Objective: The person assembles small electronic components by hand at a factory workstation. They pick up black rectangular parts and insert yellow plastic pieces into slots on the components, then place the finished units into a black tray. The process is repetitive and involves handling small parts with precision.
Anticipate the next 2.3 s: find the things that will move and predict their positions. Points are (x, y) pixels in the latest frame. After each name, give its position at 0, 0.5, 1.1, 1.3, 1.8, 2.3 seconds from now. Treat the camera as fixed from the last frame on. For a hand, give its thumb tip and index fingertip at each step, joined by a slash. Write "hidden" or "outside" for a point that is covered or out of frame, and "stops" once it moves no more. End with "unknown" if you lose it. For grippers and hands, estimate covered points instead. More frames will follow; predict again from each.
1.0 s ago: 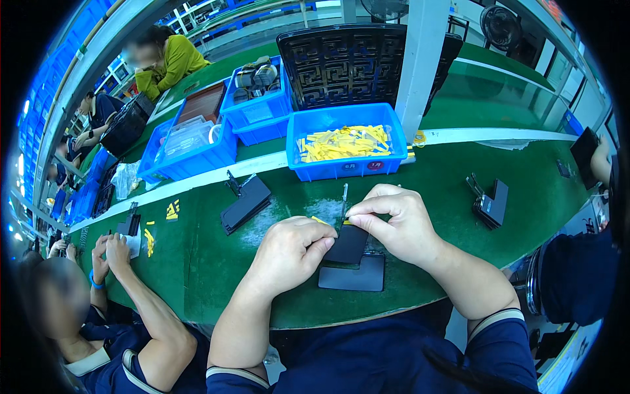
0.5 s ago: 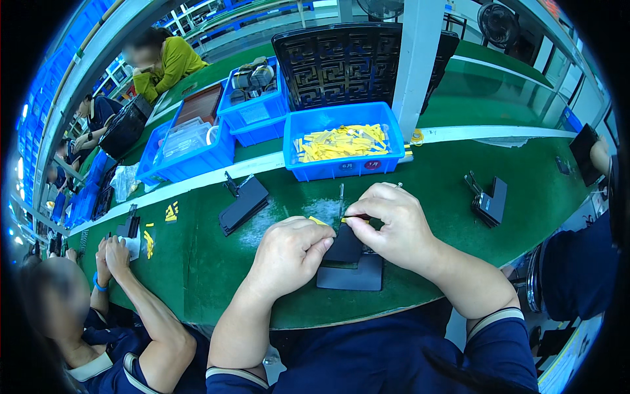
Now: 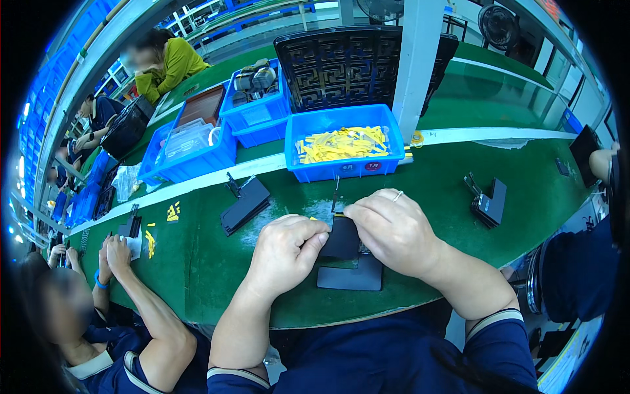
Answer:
yellow plastic strip: (341, 214) (353, 217) (346, 214) (343, 207) stops
right hand: (355, 226)/(354, 215) (362, 212)/(362, 202) (354, 226)/(356, 218) (358, 220)/(358, 213) (360, 215)/(356, 207) (358, 215)/(353, 208)

